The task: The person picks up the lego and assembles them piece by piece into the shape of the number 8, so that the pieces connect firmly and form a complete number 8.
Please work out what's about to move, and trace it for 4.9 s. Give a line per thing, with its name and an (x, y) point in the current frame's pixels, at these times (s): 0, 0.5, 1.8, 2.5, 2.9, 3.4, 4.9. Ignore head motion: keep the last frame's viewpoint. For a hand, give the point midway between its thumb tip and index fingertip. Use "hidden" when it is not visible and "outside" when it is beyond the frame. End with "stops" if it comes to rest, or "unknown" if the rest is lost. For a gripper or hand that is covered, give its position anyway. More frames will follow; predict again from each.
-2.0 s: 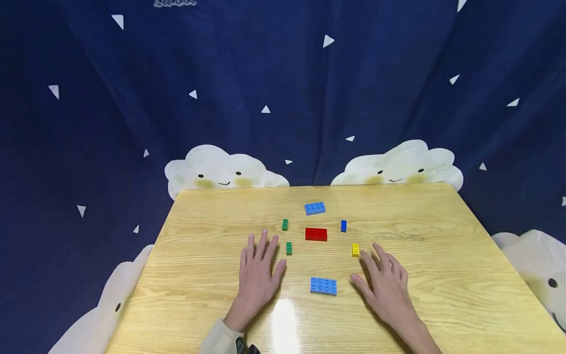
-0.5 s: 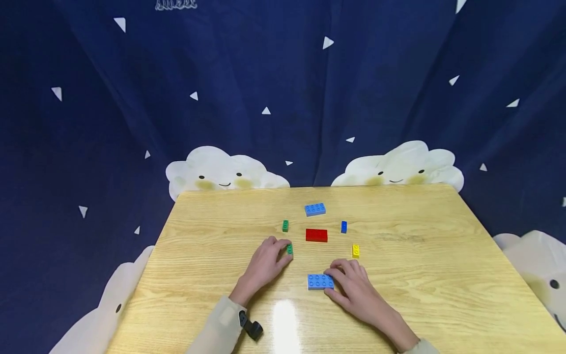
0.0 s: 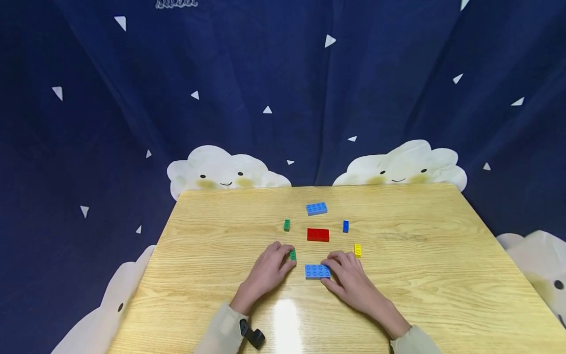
right hand: (323, 272) (320, 267) (316, 264) stops

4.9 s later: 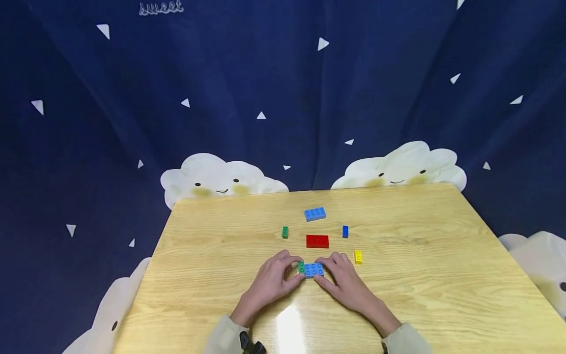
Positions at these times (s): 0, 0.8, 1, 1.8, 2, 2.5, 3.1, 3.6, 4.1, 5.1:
right hand: (317, 269) (316, 269) (317, 268) (317, 269) (318, 269) (327, 264) (343, 254) (352, 251) (357, 251) (359, 254)

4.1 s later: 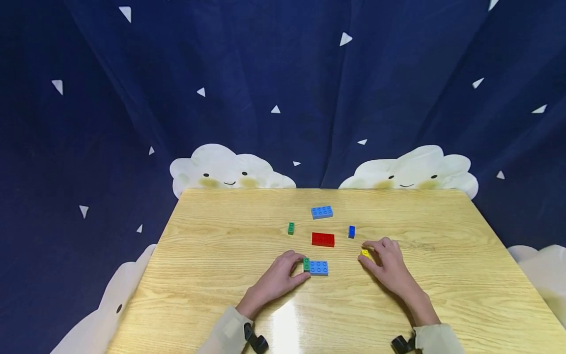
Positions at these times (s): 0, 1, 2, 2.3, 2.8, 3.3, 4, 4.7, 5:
small yellow lego brick: (365, 254) (365, 254) (357, 254) (351, 257) (340, 260) (333, 261) (329, 263) stops
right hand: (364, 252) (365, 255) (357, 257) (351, 259) (341, 261) (332, 263) (329, 265) stops

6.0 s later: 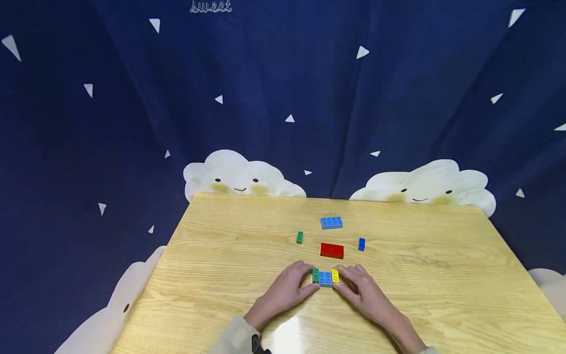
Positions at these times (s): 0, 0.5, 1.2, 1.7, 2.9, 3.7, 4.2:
red 2x4 lego brick: (332, 251) (332, 251) (332, 251) (331, 251) (324, 250) (328, 260) (330, 265)
left hand: (320, 277) (319, 262) (327, 247) (328, 249) (320, 250) (325, 261) (327, 266)

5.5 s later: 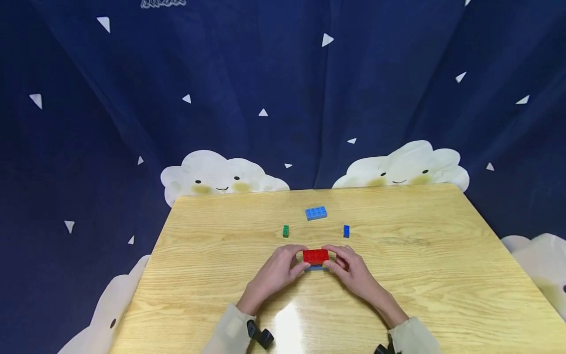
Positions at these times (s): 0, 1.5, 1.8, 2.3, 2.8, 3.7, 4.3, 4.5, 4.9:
small green lego brick: (286, 231) (286, 231) (286, 231) (286, 232) (284, 234) (293, 240) (301, 247) stops
left hand: (312, 258) (300, 247) (292, 238) (292, 231) (289, 235) (297, 240) (306, 247) stops

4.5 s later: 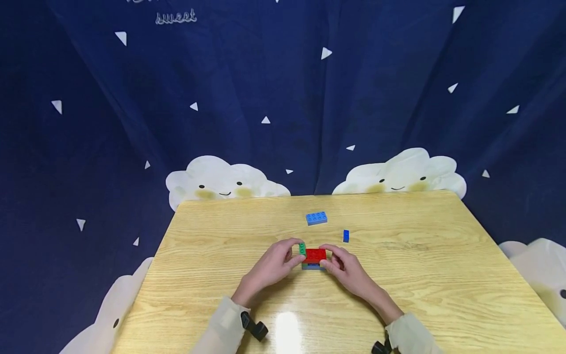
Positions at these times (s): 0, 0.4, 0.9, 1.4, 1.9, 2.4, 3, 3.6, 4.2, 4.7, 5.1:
right hand: (322, 255) (322, 256) (321, 256) (321, 256) (322, 255) (323, 255) (335, 241) (343, 235) (345, 237) (343, 239) (339, 240)

